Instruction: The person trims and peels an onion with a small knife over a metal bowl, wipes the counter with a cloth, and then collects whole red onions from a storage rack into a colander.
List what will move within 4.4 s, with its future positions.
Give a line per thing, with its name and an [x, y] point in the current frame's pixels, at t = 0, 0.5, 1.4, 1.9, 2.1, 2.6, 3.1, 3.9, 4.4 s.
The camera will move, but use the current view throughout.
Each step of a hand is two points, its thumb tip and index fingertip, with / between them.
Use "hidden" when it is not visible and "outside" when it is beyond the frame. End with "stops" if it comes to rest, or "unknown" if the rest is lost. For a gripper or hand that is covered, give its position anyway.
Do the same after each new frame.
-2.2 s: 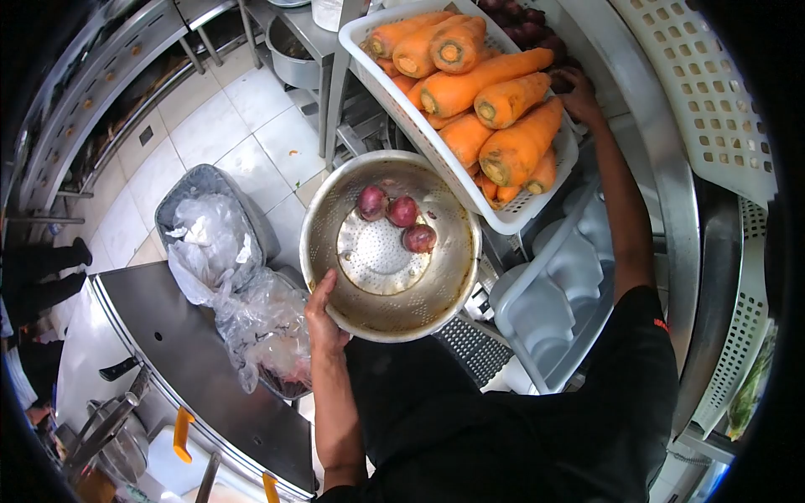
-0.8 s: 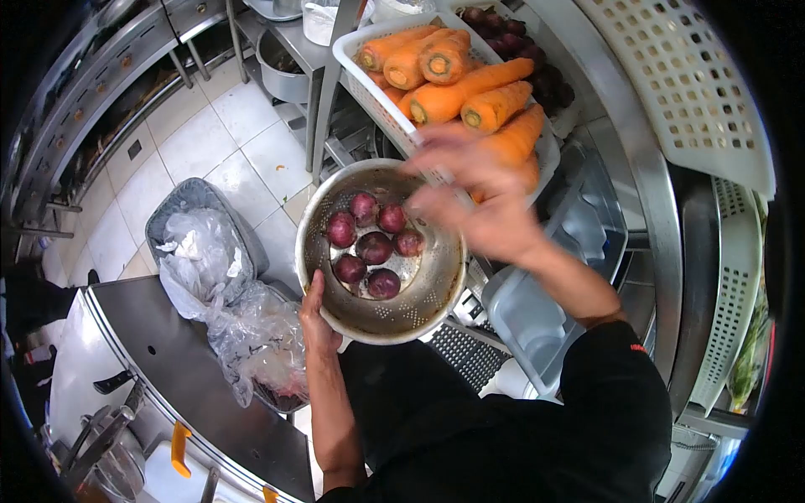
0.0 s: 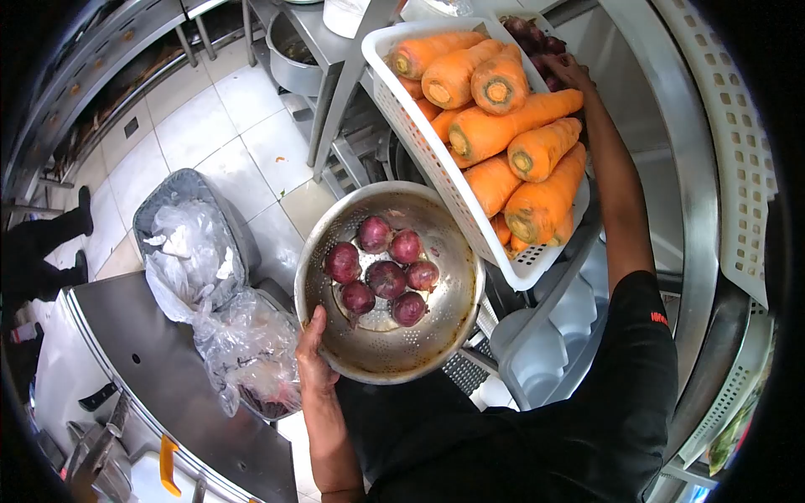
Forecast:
handful of red onions: [551, 65] [547, 62] [570, 63] [600, 224] [424, 358] [398, 303] [393, 299] [387, 303] hidden
handful of red onions: hidden hidden hidden hidden hidden hidden [584, 96] [610, 149] [354, 329]
left hand: [314, 311]/[325, 294] [312, 308]/[323, 291] [313, 306]/[325, 290] [313, 303]/[329, 284] [312, 304]/[331, 283] [312, 306]/[327, 286] [311, 305]/[325, 289] [304, 297]/[325, 277] [293, 301]/[328, 279]
right hand: [536, 70]/[543, 50] [540, 69]/[539, 47] [557, 66]/[575, 55] [585, 263]/[600, 186] [433, 387]/[421, 339] [601, 113]/[617, 103] [550, 86]/[573, 67] [622, 132]/[623, 111] [388, 357]/[361, 322]

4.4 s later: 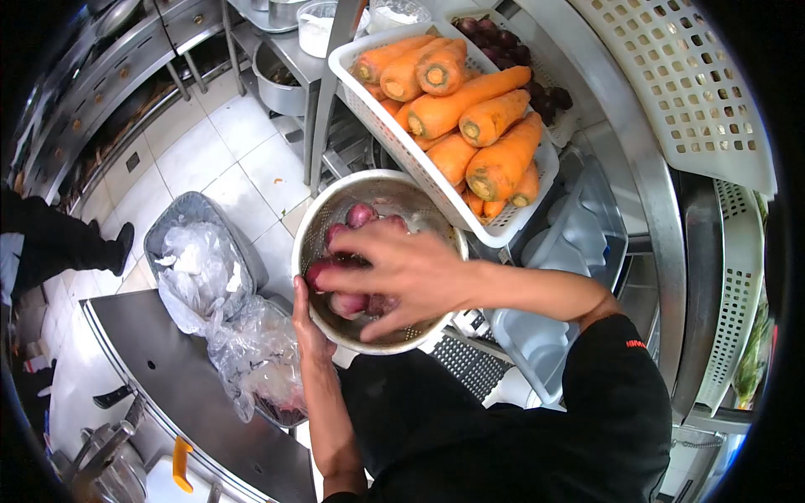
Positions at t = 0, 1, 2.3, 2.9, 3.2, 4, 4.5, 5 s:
round metal colander: [381, 262] [370, 250] [370, 252] [368, 261] [370, 261] [374, 252] stops
handful of red onions: [340, 283] [330, 270] stops
handful of red onions: hidden [485, 32] [564, 91] [445, 294] [420, 257] [420, 250] stops
left hand: [292, 280]/[323, 261] [291, 275]/[317, 261] [289, 265]/[314, 251] [287, 262]/[317, 245] [290, 264]/[321, 248] [288, 267]/[311, 253] stops
right hand: [374, 310]/[344, 273] [483, 21]/[494, 25] [582, 61]/[555, 62] [458, 239]/[426, 265] [429, 239]/[433, 226] [514, 72]/[521, 72] [488, 51]/[480, 45] [487, 52]/[489, 66]

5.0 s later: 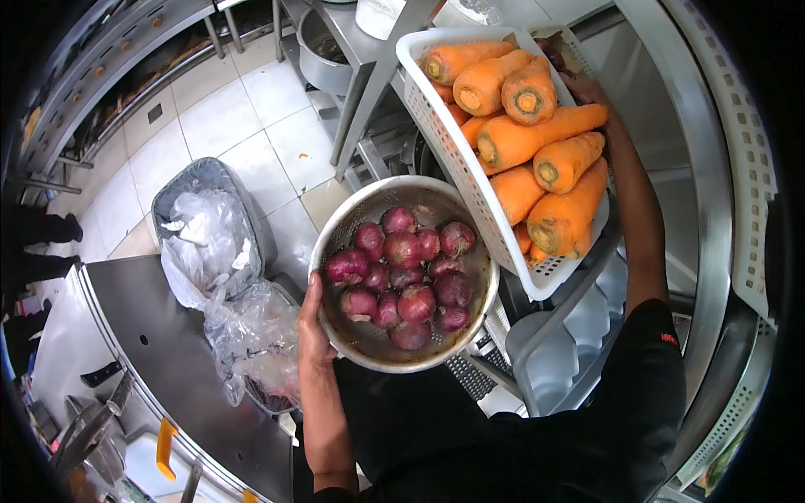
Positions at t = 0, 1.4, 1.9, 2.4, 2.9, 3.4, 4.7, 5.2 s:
handful of red onions: [556, 63] [389, 319] [387, 312] [386, 311] [387, 312] [387, 310] [382, 311] [382, 315]
handful of red onions: hidden hidden [546, 47] [549, 47] [548, 49] [553, 53] [650, 149] [501, 364]
right hand: [559, 74]/[556, 88] [612, 107]/[616, 98] [528, 52]/[528, 46] [533, 63]/[534, 57] [538, 70]/[539, 63] [542, 71]/[543, 64] [667, 133]/[660, 123] [473, 409]/[484, 352]

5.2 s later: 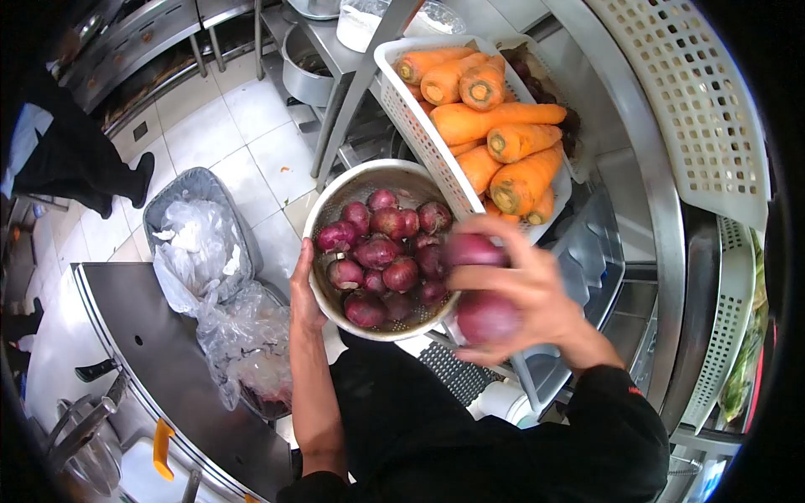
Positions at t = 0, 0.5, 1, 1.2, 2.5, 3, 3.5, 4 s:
handful of red onions: [482, 287] [373, 201] [401, 206] stops
handful of red onions: hidden hidden hidden hidden [552, 98] [550, 93] [599, 127] [516, 277]
right hand: [465, 339]/[465, 273] [376, 241]/[389, 175] [581, 136]/[586, 127] [554, 108]/[579, 111] [542, 106]/[563, 87] [541, 101]/[554, 80] [608, 108]/[597, 103] [519, 304]/[510, 207]

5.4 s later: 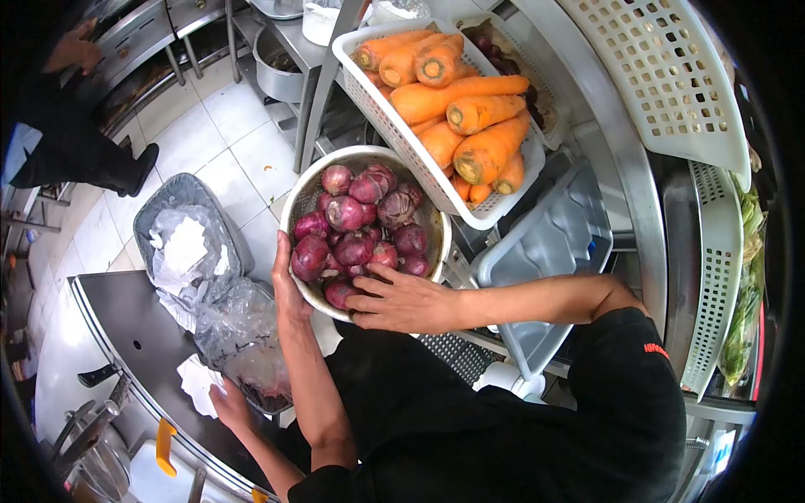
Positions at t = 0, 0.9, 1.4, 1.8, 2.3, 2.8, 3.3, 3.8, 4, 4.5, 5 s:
handful of red onions: hidden hidden hidden hidden [587, 134] [376, 266] [376, 221] [308, 211] [315, 194] stops
handful of red onions: hidden hidden hidden hidden hidden hidden hidden hidden hidden [484, 38] [515, 52]
right hand: [381, 324]/[363, 316] [510, 102]/[515, 80] [514, 91]/[522, 85] [517, 92]/[531, 89] [561, 130]/[580, 117] [383, 300]/[372, 258] [352, 249]/[361, 206] [300, 209]/[296, 180] [469, 91]/[464, 70] [487, 48]/[491, 53] [491, 51]/[494, 58]

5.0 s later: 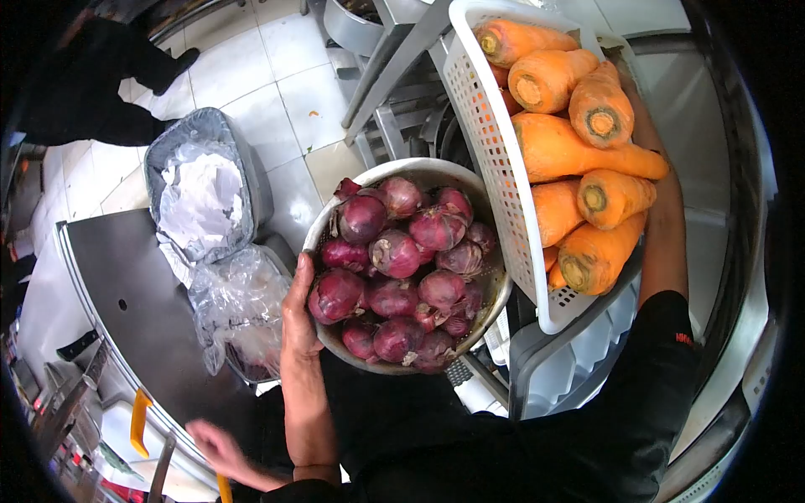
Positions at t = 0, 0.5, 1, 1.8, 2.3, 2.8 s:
round metal colander: [406, 267] [414, 276] [416, 295] [414, 293] [422, 294] [418, 284]
handful of red onions: [650, 108] [693, 173] [649, 397] [477, 335] [398, 331] [390, 286]
left hand: [299, 256]/[331, 240] [300, 253]/[334, 234] [302, 261]/[356, 242] [308, 270]/[353, 248] [312, 274]/[358, 253] [322, 281]/[356, 261]
right hand: [617, 88]/[614, 95] [701, 151]/[691, 148] [642, 404]/[659, 369] [449, 331]/[497, 333] [375, 352]/[426, 312] [485, 324]/[466, 305]

